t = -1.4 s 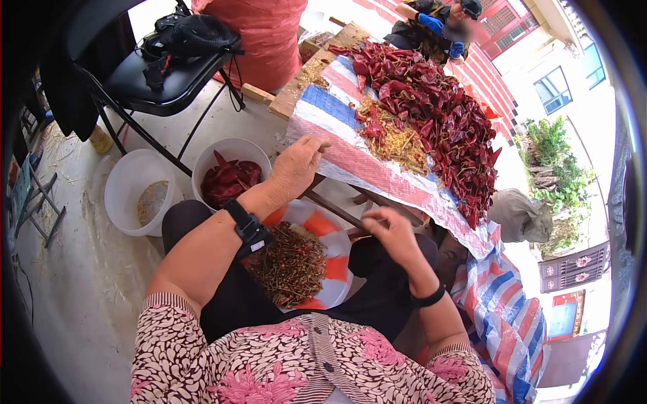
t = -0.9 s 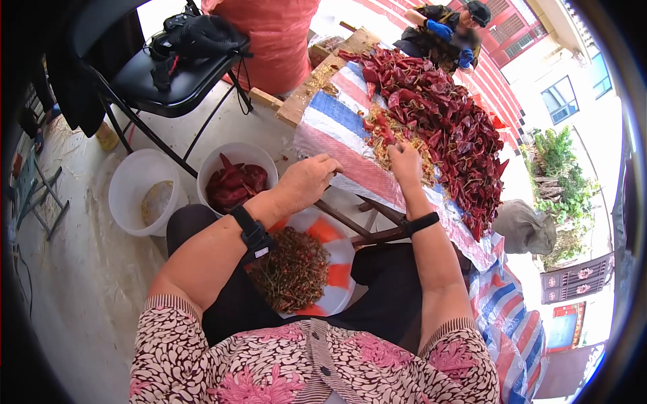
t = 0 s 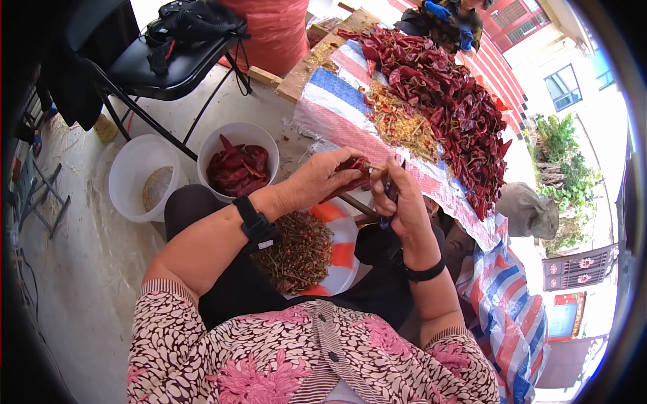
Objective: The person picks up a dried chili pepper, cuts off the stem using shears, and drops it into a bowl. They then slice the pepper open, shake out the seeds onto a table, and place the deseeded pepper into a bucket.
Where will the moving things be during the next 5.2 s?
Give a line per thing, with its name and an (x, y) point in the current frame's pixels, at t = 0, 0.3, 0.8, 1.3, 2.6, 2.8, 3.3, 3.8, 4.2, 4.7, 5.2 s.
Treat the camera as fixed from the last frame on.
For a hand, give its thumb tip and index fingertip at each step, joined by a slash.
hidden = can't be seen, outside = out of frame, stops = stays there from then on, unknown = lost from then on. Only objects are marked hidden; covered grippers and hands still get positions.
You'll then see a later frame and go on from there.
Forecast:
small shears with blue handles: (390, 189) (392, 173) (390, 176) (374, 192) hidden hidden hidden hidden hidden hidden hidden
long dried red chili pepper: (353, 174) (348, 171) (337, 180) (336, 183) hidden hidden hidden hidden hidden hidden hidden
small dried red chili piece: hidden hidden hidden hidden hidden (383, 95) (310, 149) hidden hidden hidden hidden
left hand: (359, 173)/(363, 160) (352, 164)/(356, 162) (355, 171)/(360, 174) (350, 178)/(351, 184) (273, 192)/(277, 184) (280, 182)/(282, 175) (310, 133)/(323, 137) (273, 148)/(271, 133) (285, 146)/(282, 132) (295, 152)/(295, 139) (303, 146)/(304, 136)
right hand: (387, 164)/(378, 173) (369, 166)/(368, 158) (367, 165)/(369, 156) (353, 180)/(354, 177) (372, 103)/(378, 96) (381, 98)/(385, 94) (313, 150)/(316, 138) (388, 112)/(394, 107) (417, 110)/(418, 109) (409, 110)/(414, 109) (421, 96)/(424, 97)

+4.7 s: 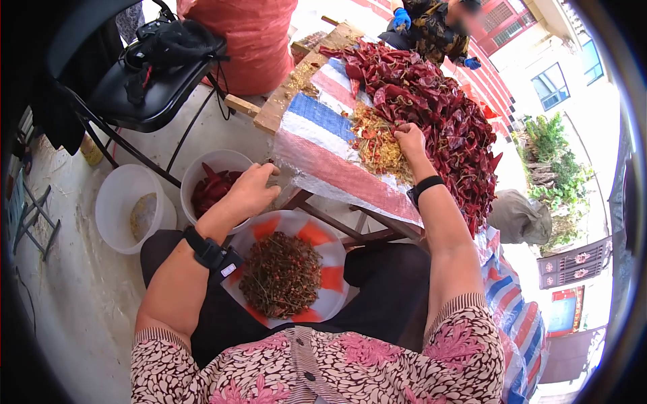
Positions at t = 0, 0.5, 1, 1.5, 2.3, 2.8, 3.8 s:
small shears with blue handles: hidden hidden (343, 197) (346, 202) (348, 234) hidden hidden
short dried red chili pepper: hidden (413, 123) (321, 176) (314, 191) (327, 216) (292, 222) hidden
left hand: (275, 190)/(274, 174) (282, 184)/(283, 171) (321, 179)/(328, 175) (318, 195)/(323, 195) (322, 224)/(329, 225) (288, 228)/(297, 224) (253, 217)/(259, 209)
right hand: (395, 132)/(400, 129) (407, 119)/(411, 119) (330, 184)/(328, 183) (321, 193)/(323, 192) (344, 199)/(340, 205) (335, 241)/(336, 242) (375, 131)/(382, 129)

